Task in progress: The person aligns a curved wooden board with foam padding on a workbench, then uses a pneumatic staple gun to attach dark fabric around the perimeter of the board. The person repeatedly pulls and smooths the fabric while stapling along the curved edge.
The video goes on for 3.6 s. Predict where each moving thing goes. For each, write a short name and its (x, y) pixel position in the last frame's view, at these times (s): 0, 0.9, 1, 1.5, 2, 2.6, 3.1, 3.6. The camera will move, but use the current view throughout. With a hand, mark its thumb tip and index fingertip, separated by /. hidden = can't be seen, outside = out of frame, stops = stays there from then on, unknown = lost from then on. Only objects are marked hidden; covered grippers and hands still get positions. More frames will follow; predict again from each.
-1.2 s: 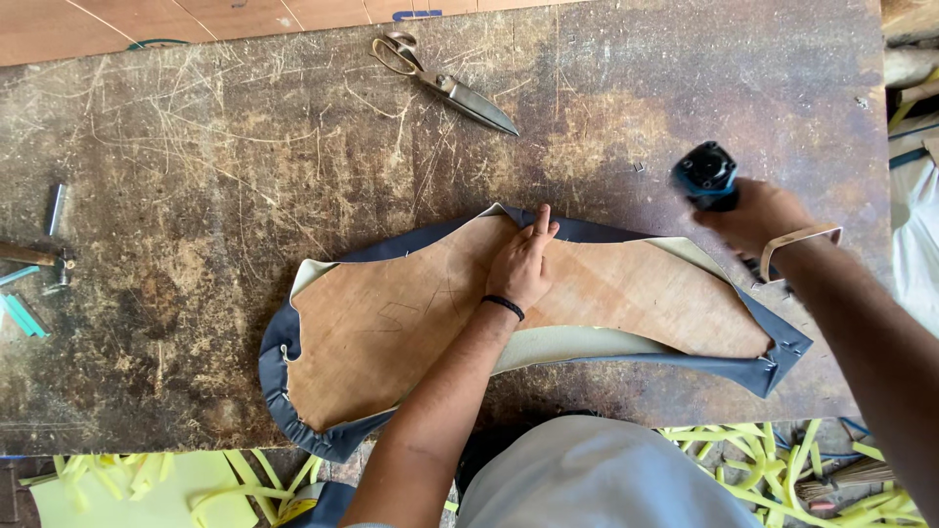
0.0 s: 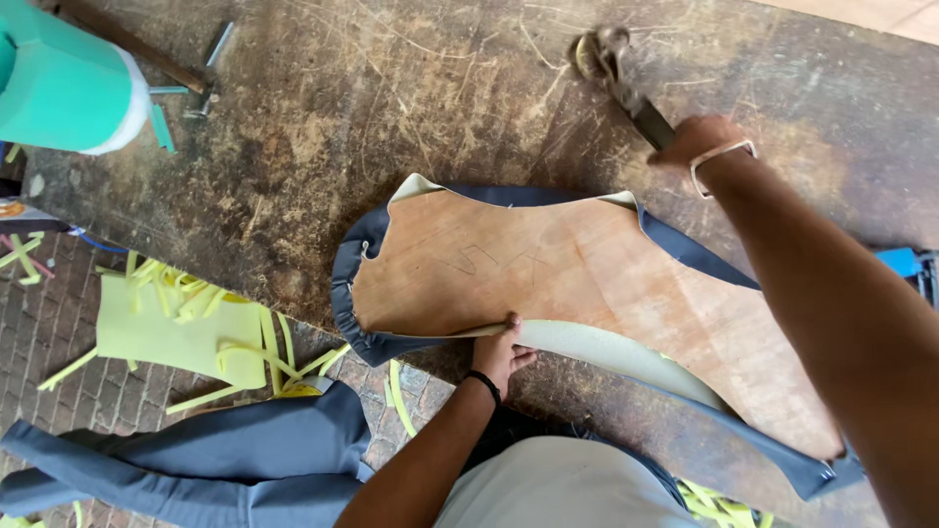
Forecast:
curved wooden board with foam and dark fabric: (580, 279) (641, 151) (661, 151) (495, 259) (493, 301) stops
large metal scissors: (628, 95) (742, 118) (789, 129) (596, 399) (671, 278) (650, 331) (677, 442) (659, 419)
left hand: (516, 316)/(523, 324) (577, 33)/(571, 34) outside (567, 188)/(556, 185) (601, 284)/(599, 276) (604, 329)/(604, 325) (618, 286)/(614, 280) (628, 321)/(617, 319)
right hand: (660, 165)/(678, 152) (684, 224)/(700, 200) (687, 223)/(710, 201) (559, 455)/(571, 457) (631, 302)/(630, 305) (695, 377)/(686, 342) (666, 475)/(664, 512) (657, 439)/(666, 488)

